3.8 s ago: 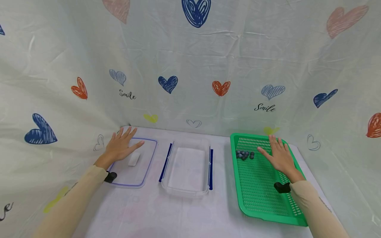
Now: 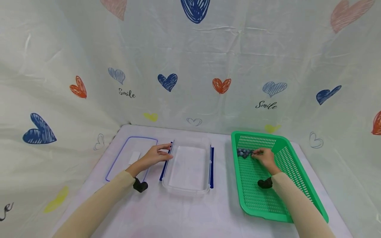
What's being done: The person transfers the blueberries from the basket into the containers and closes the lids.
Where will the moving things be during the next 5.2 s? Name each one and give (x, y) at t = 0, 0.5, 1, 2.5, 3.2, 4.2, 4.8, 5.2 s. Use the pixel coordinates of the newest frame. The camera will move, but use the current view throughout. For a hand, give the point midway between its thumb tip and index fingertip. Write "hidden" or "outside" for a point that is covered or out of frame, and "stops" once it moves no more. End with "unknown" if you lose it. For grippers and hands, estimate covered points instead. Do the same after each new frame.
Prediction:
blueberry: (252, 155) (253, 153) (253, 150) (243, 139) (232, 136) (206, 138) (195, 139) (190, 140)
right hand: (253, 156) (254, 154) (254, 150) (244, 139) (232, 136) (206, 138) (195, 139) (190, 140)

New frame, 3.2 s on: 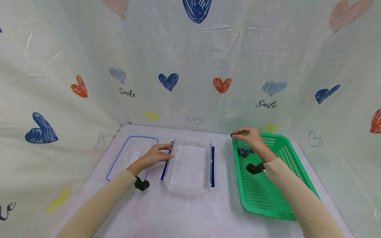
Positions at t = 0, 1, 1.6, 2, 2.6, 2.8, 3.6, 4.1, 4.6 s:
blueberry: (232, 135) (207, 137) (196, 138) (191, 139) (186, 141) (183, 145) (175, 162) stops
right hand: (233, 136) (206, 137) (195, 139) (190, 139) (185, 141) (185, 141) (191, 135) (199, 131) (209, 128)

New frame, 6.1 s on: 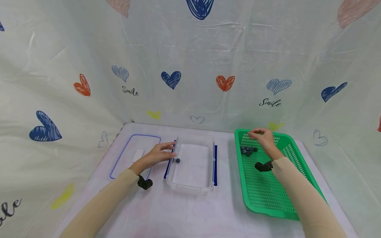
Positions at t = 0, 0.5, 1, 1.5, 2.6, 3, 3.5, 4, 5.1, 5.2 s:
blueberry: (255, 149) (255, 149) (255, 149) (255, 149) (255, 149) (254, 150) (255, 150) (256, 148) (253, 141) (252, 141)
right hand: (249, 133) (253, 138) (255, 142) (256, 144) (256, 148) (256, 151) (256, 151) (257, 148) (253, 142) (252, 141)

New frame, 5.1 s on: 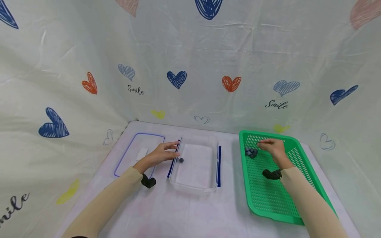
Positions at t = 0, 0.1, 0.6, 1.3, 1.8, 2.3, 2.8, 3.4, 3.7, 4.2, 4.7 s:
blueberry: (258, 143) (257, 142) (253, 136) (246, 129) (237, 126) (228, 125) (221, 125) (211, 127) (206, 130) (200, 133) (195, 136)
right hand: (258, 143) (257, 142) (253, 135) (247, 129) (238, 127) (228, 126) (221, 126) (210, 127) (205, 130) (199, 134) (194, 137)

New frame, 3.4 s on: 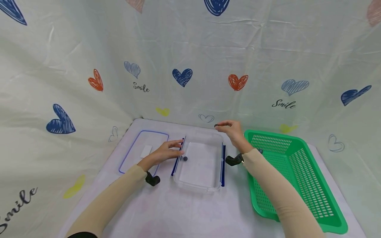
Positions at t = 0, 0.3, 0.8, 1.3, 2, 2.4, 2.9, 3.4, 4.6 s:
blueberry: (216, 126) (211, 129) (204, 132) (200, 135) (190, 144) stops
right hand: (215, 126) (210, 129) (203, 133) (199, 136) (197, 136) (198, 134) (204, 131) (213, 128) (242, 125)

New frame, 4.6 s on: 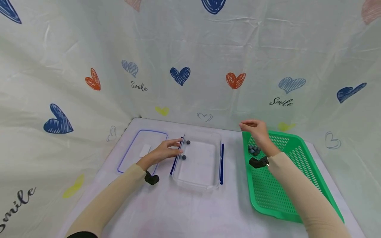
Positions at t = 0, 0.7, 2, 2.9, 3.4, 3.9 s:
right hand: (240, 124) (256, 133) (257, 150) (256, 155) stops

